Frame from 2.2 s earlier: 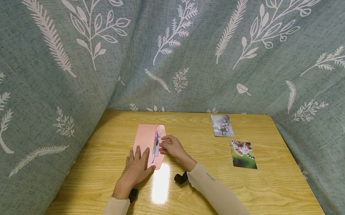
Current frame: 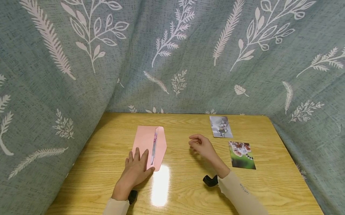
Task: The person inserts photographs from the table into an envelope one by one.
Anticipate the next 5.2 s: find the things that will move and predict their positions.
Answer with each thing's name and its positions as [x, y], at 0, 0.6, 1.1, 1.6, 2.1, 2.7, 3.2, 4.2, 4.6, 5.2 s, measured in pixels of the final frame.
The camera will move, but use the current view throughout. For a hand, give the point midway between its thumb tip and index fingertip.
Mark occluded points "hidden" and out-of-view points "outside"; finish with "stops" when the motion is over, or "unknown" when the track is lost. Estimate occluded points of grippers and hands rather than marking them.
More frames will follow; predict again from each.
tiger photograph with green background: [242, 155] [242, 155] [242, 155] [242, 155] [241, 155] [241, 155] [238, 157] [217, 150] [206, 146] [191, 142]
right hand: [185, 139] [212, 140] [234, 140] [242, 142] [240, 145] [243, 146] [241, 145] [221, 139] [209, 135] [194, 130]

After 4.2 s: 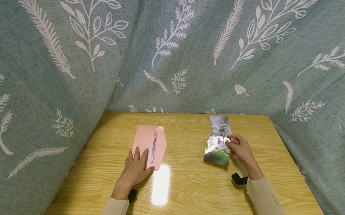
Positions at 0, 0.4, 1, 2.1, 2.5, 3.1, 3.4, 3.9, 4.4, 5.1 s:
tiger photograph with green background: [217, 150] [205, 146] [190, 141] [172, 138] [167, 140] [165, 143] [163, 144] [161, 145] [159, 145] [158, 147]
right hand: [221, 139] [209, 135] [194, 130] [177, 128] [173, 130] [169, 132] [166, 133] [162, 133] [158, 133] [155, 133]

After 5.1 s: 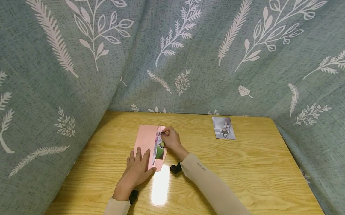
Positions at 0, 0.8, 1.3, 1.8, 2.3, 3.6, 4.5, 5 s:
right hand: [158, 134] [156, 134] [161, 135] [161, 140] [160, 139] [155, 139] [182, 132] [204, 126]

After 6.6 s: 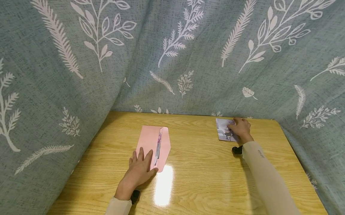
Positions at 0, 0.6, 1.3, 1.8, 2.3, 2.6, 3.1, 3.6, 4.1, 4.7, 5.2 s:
pale gray anime character photograph: [225, 130] [225, 130] [218, 133] [206, 137] [193, 140] [184, 139] [174, 141] [169, 144] [167, 146] [163, 147] [162, 148]
right hand: [226, 122] [230, 122] [225, 123] [213, 126] [200, 128] [191, 127] [180, 129] [175, 132] [170, 134] [165, 135] [162, 135]

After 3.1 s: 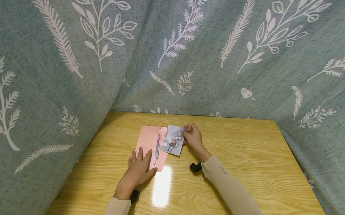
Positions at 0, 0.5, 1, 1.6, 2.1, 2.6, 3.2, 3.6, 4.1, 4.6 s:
pale gray anime character photograph: [174, 140] [169, 143] [166, 146] [163, 147] [161, 148] stops
right hand: [179, 129] [174, 132] [170, 134] [164, 135] [161, 135] [159, 134] [162, 139] [162, 143] [161, 143] [159, 143]

